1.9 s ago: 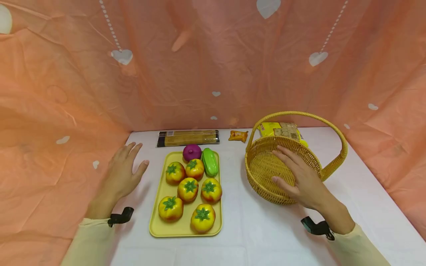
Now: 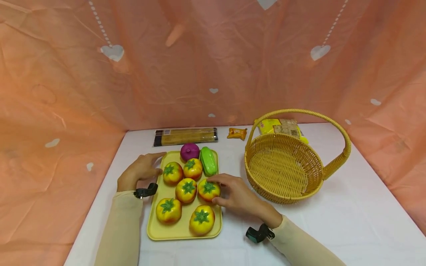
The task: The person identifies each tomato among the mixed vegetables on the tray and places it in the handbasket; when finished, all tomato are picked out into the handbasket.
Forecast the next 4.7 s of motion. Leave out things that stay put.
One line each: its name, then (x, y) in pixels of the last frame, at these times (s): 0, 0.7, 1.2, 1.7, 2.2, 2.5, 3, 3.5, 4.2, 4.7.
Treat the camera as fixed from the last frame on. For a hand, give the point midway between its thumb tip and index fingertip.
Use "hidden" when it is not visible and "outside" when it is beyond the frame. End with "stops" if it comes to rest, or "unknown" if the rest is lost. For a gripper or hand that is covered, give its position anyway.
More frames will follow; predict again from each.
yellow-red tomato: (209, 190) (239, 178) (262, 167) (253, 171) (249, 172) stops
yellow-red tomato: (202, 220) (202, 220) (202, 220) (202, 220) (202, 220) (202, 220) (202, 220) (202, 220) (202, 223) (211, 218)
right hand: (207, 191) (239, 179) (265, 167) (259, 170) (262, 167) (264, 173) (243, 191) (205, 209) (198, 221) (209, 215)

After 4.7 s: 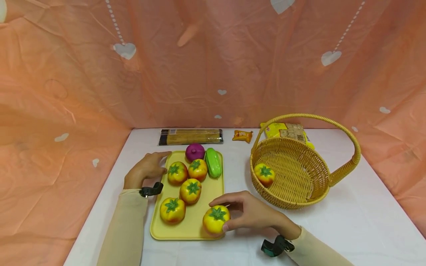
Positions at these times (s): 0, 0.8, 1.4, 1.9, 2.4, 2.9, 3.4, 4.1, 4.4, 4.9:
yellow-red tomato: (216, 219) (278, 200) (288, 187) (275, 182) (271, 182) (274, 186) stops
right hand: (214, 216) (277, 196) (286, 182) (272, 182) (267, 181) (273, 178) (236, 190) (193, 184) (188, 186) (190, 191)

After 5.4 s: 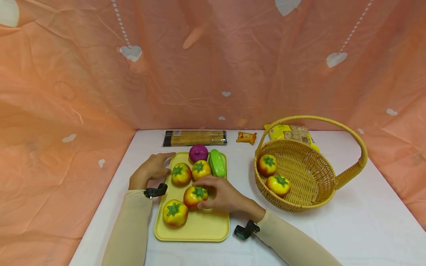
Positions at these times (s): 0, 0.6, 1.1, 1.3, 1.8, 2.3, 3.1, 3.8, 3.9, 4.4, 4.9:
yellow-red tomato: (196, 197) (202, 196) (228, 196) (244, 191) (269, 169) (274, 175) (268, 174) (270, 183) stops
right hand: (192, 197) (198, 195) (225, 195) (242, 188) (267, 168) (272, 174) (266, 174) (259, 174) (253, 176) (215, 192) (185, 207)

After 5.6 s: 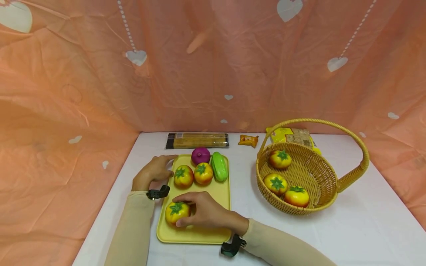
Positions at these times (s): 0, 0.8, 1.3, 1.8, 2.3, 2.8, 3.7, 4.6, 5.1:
yellow-red tomato: (178, 213) (217, 208) (265, 193) (290, 190) (279, 182) (274, 181) stops
right hand: (171, 213) (213, 207) (262, 191) (286, 187) (274, 182) (269, 182) (268, 176) (202, 171) (198, 176)

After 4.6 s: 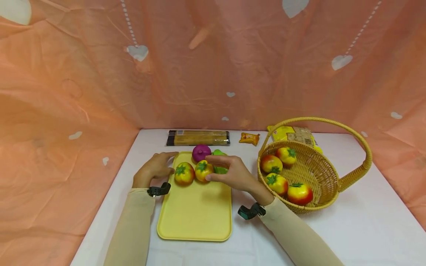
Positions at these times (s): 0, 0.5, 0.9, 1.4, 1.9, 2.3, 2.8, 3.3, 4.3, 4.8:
yellow-red tomato: (204, 171) (203, 178) (198, 193) (201, 192) (198, 193) (197, 190) (236, 184) (286, 167) (295, 175) (299, 175)
right hand: (203, 169) (198, 173) (193, 188) (196, 190) (195, 193) (196, 190) (234, 183) (285, 167) (293, 165) (276, 165)

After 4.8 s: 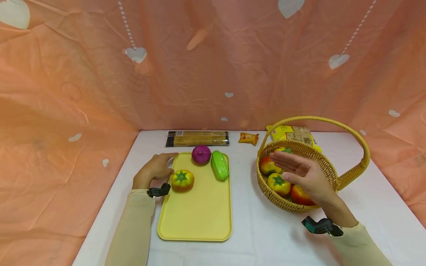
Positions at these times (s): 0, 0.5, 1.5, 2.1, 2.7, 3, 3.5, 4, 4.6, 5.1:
yellow-red tomato: (182, 180) (182, 180) (182, 180) (185, 181) (188, 186) (196, 187) (221, 183) (261, 172) (291, 169) (293, 173)
right hand: (275, 164) (227, 170) (182, 173) (184, 180) (188, 183) (196, 184) (222, 181) (263, 170) (292, 167) (294, 172)

